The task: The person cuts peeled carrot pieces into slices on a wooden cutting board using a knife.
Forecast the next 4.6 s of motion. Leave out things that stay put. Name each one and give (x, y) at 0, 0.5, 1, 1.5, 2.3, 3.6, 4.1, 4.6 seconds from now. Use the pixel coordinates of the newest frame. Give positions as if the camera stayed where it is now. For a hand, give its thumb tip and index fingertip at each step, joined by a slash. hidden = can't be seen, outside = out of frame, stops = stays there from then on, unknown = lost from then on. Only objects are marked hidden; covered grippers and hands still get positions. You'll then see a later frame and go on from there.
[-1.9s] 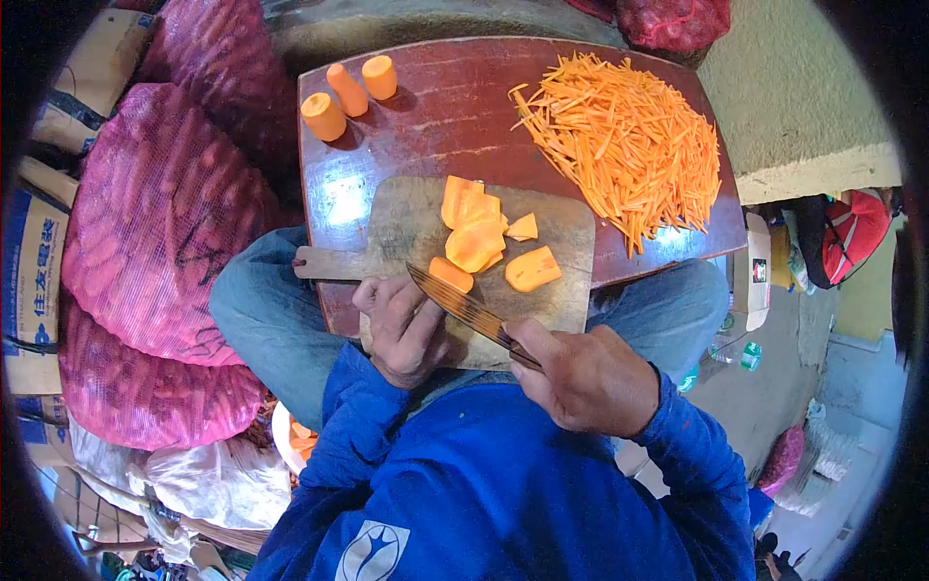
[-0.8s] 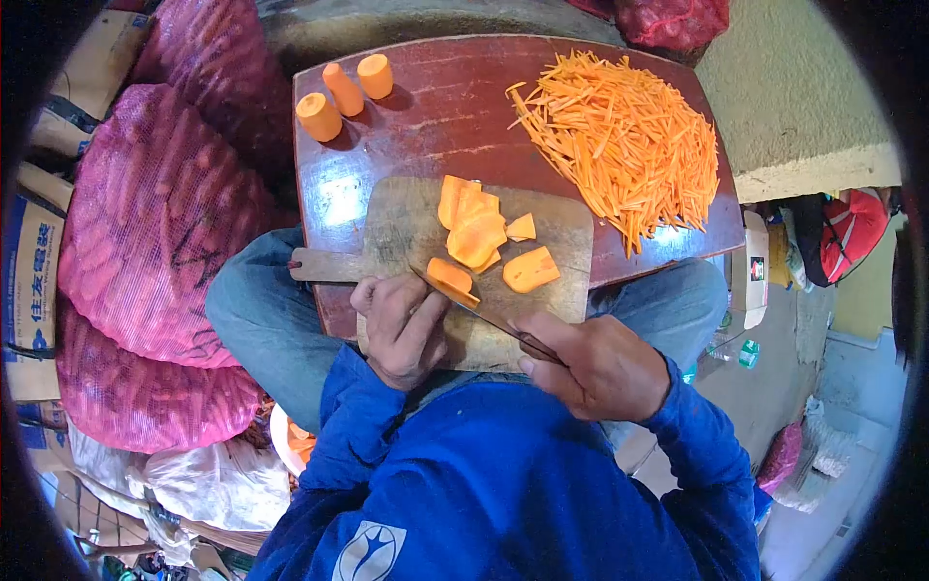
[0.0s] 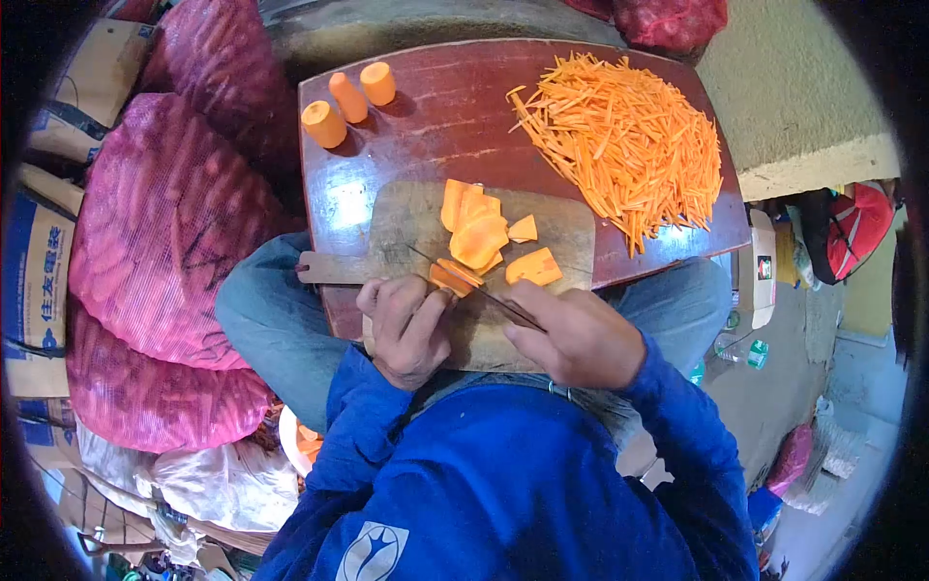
knife with wooden handle: (476, 288) (474, 313) (463, 311) (457, 288) (588, 253) (549, 227) (497, 215) (521, 270)
partly sliced carrot piece: (447, 280) (445, 283) (440, 279) (444, 278) (429, 258) (399, 244) (398, 243) (406, 238)
pile of carrot slices: (475, 225) (475, 225) (475, 225) (475, 225) (493, 214) (433, 126) stops
stack of long carrot slices: hidden (460, 274) (460, 274) (460, 274) (495, 256) (386, 192) stops
left hand: (438, 313)/(441, 293) (440, 331)/(441, 293) (438, 325)/(437, 290) (446, 304)/(448, 291) (451, 282)/(426, 244) (429, 262)/(388, 228) (430, 261)/(378, 228) (419, 258)/(363, 224)
right hand: (511, 340)/(507, 304) (520, 372)/(521, 332) (504, 367)/(504, 330) (492, 323)/(493, 294) (623, 301)/(606, 274) (589, 232)/(580, 213) (528, 221)/(528, 200) (539, 262)/(534, 255)

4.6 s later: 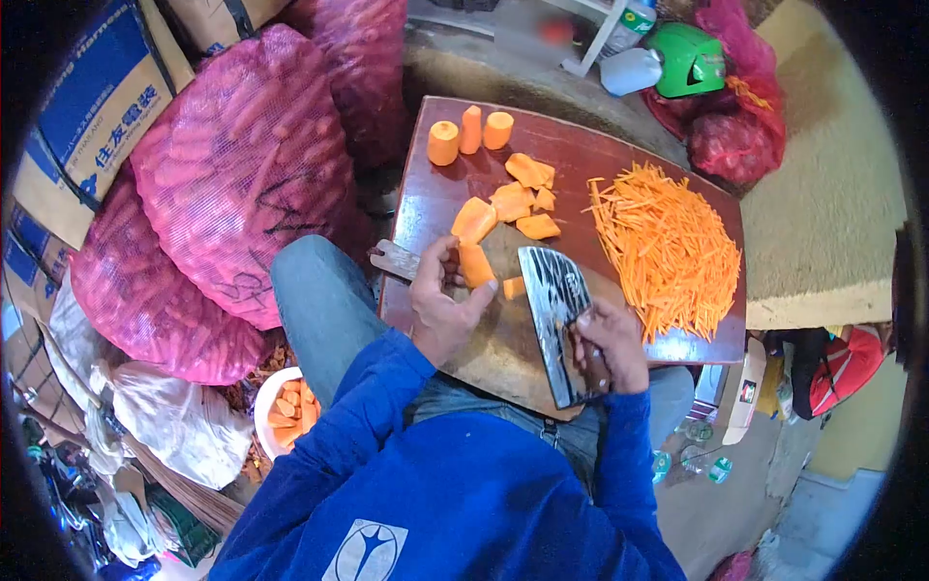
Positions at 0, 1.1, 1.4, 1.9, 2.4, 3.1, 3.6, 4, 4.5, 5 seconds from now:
knife with wooden handle: (560, 322) (556, 322) (560, 324) (568, 320) (578, 292) (570, 314) (549, 284) (561, 334) (565, 340) (552, 312)
partly sliced carrot piece: (475, 264) (479, 263) (497, 263) (496, 264) (488, 256) (485, 298) (501, 299) (519, 300) stops
stack of long carrot slices: (473, 219) (473, 219) (473, 219) (499, 188) stops
small carrot offcut: (514, 288) (514, 288) (514, 288) (514, 288) (525, 271) (527, 267) (528, 230) (528, 230) (528, 230) hidden
left hand: (489, 283)/(455, 237) (489, 279)/(468, 240) (490, 269)/(477, 233) (489, 200)/(487, 179) (491, 280)/(488, 237) (490, 324)/(483, 282) (500, 320)/(493, 279) (526, 318)/(527, 291) (521, 316)/(530, 293) (519, 311)/(525, 292)
right hand: (577, 320)/(573, 314) (561, 334)/(564, 312) (570, 342)/(575, 306) (593, 341)/(586, 312) (597, 305)/(598, 280) (594, 344)/(599, 323) (572, 322)/(573, 290) (577, 377)/(577, 346) (577, 396)/(582, 359) (557, 356)/(561, 325)

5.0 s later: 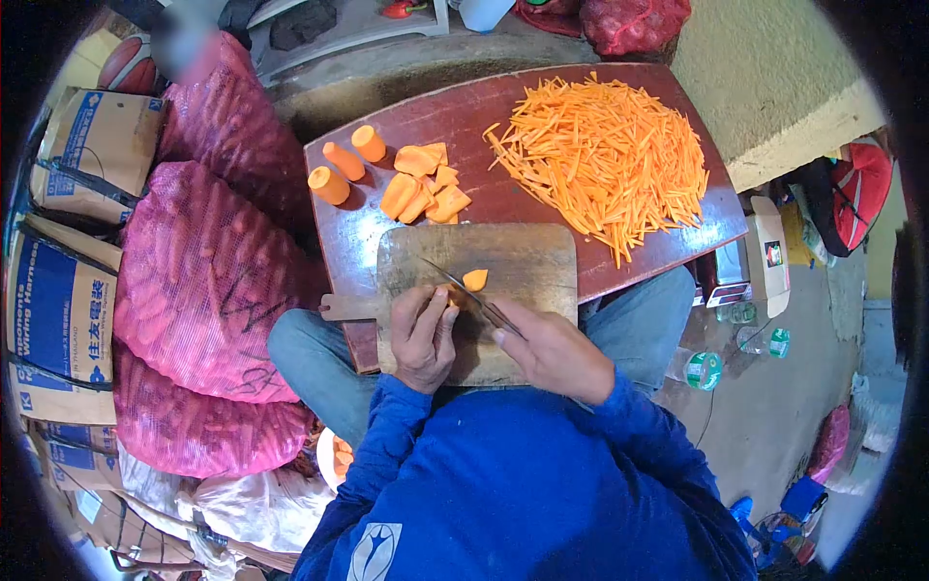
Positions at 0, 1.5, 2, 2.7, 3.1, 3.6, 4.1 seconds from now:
knife with wooden handle: (473, 298) (488, 317) (477, 304) (469, 299) (475, 306) (465, 301) (465, 300)
right hand: (496, 338)/(491, 305) (522, 361)/(512, 329) (511, 345)/(506, 322) (493, 332)/(484, 308) (520, 353)/(507, 321) (497, 341)/(489, 315) (503, 344)/(491, 312)

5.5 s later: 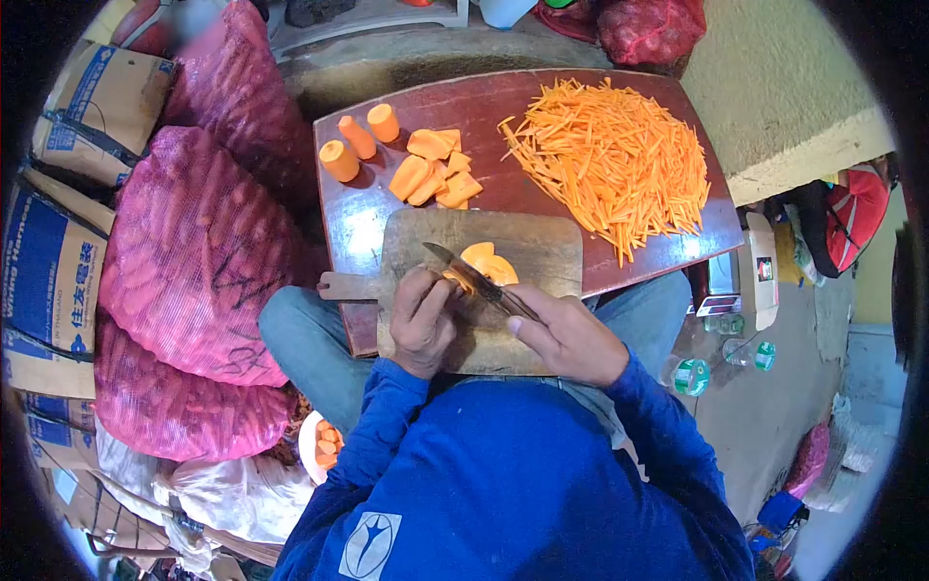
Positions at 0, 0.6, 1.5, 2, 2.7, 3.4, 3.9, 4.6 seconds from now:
knife with wooden handle: (482, 285) (480, 290) (485, 295) (571, 310) (533, 256) (497, 255) (495, 285) (495, 285)
bunch of short carrot slices: (489, 263) (489, 263) (489, 263) (484, 262) (458, 182) (438, 183) stops
left hand: (453, 292)/(449, 283) (451, 296)/(448, 282) (452, 292)/(451, 285) (480, 301)/(473, 262) (459, 212)/(455, 177) (502, 373)/(496, 352) (573, 327)/(573, 300) (603, 392)/(603, 372)
right hand: (513, 323)/(503, 299) (517, 339)/(507, 306) (505, 323)/(503, 303) (582, 329)/(573, 329) (526, 223)/(511, 237) (506, 298)/(497, 263) (463, 202)/(463, 194) (458, 115)/(443, 116)

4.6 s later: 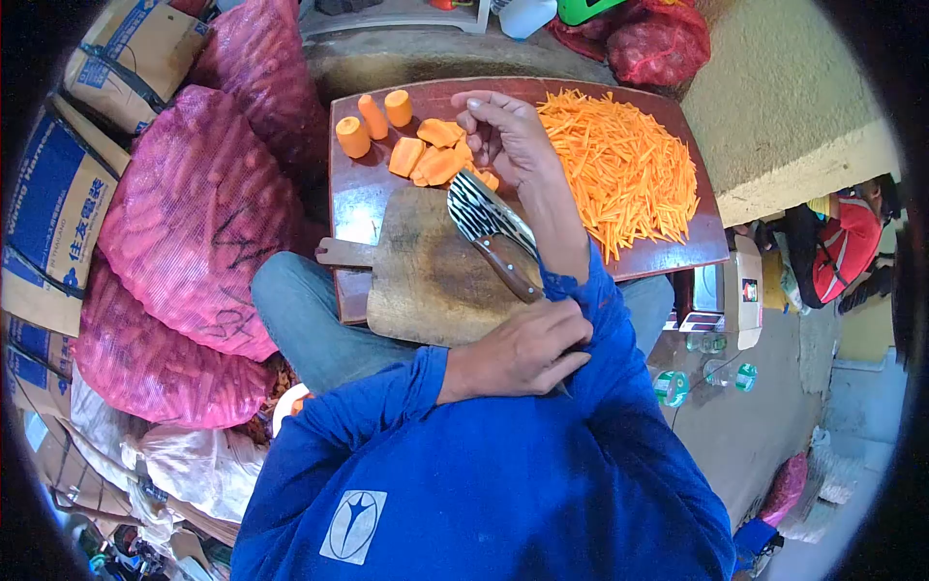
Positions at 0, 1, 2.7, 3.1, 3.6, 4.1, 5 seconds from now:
knife with wooden handle: (495, 232) (495, 232) (491, 223) (491, 231) (494, 232) (505, 246) (485, 284)
thick peeled carrot chunk: (353, 137) (353, 137) (353, 137) (353, 137) (349, 124) (431, 267) (425, 266)
left hand: (584, 365)/(585, 344) (504, 447)/(531, 436) (384, 281)/(390, 280) (395, 251)/(389, 243) (359, 138)/(345, 113) (435, 283)/(427, 251) (441, 291)/(431, 253)
right hand: (470, 101)/(456, 101) (648, 547)/(605, 554) (493, 301)/(493, 254) (500, 295)/(498, 247) (502, 291)/(502, 247) (526, 296)/(526, 256) (514, 348)/(511, 301)

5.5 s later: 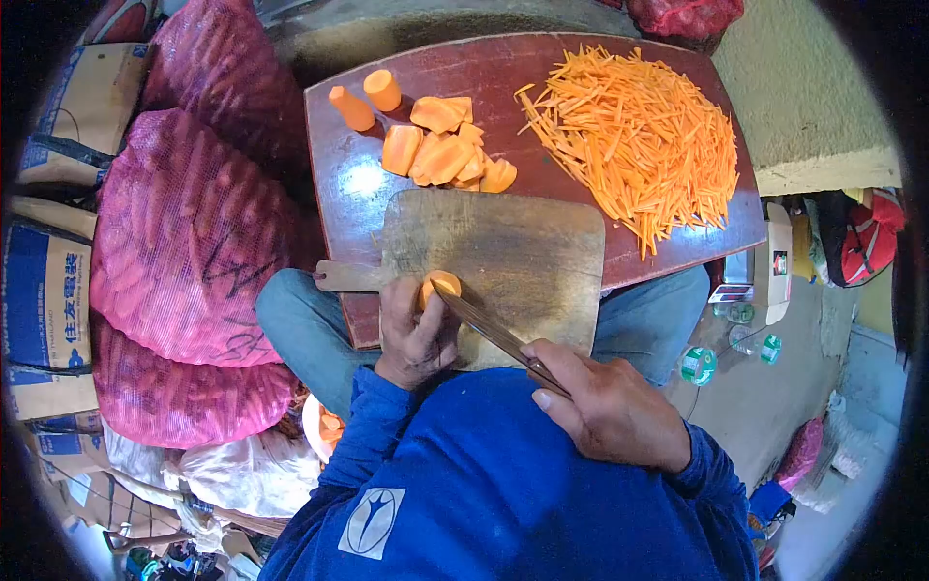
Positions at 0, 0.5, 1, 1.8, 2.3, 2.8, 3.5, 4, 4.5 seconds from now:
knife with wooden handle: (493, 334) (484, 327) (489, 342) (478, 315) (501, 302) (477, 311) (469, 313) (542, 255) (528, 300)
thick peeled carrot chunk: (440, 290) (438, 286) (439, 291) (436, 292) (433, 293) (437, 290) (437, 290) (409, 280) (410, 293)
left hand: (452, 318)/(442, 289) (464, 325)/(433, 284) (455, 312)/(432, 289) (460, 310)/(426, 284) (458, 310)/(421, 285) (462, 315)/(427, 287) (459, 316)/(425, 291) (382, 282)/(371, 261) (382, 296)/(373, 270)
right hand: (537, 401)/(535, 353) (527, 397)/(525, 349) (537, 415)/(538, 369) (521, 386)/(527, 363) (532, 358)/(528, 314) (521, 376)/(513, 320) (516, 385)/(510, 343) (561, 327)/(560, 284) (550, 348)/(551, 305)

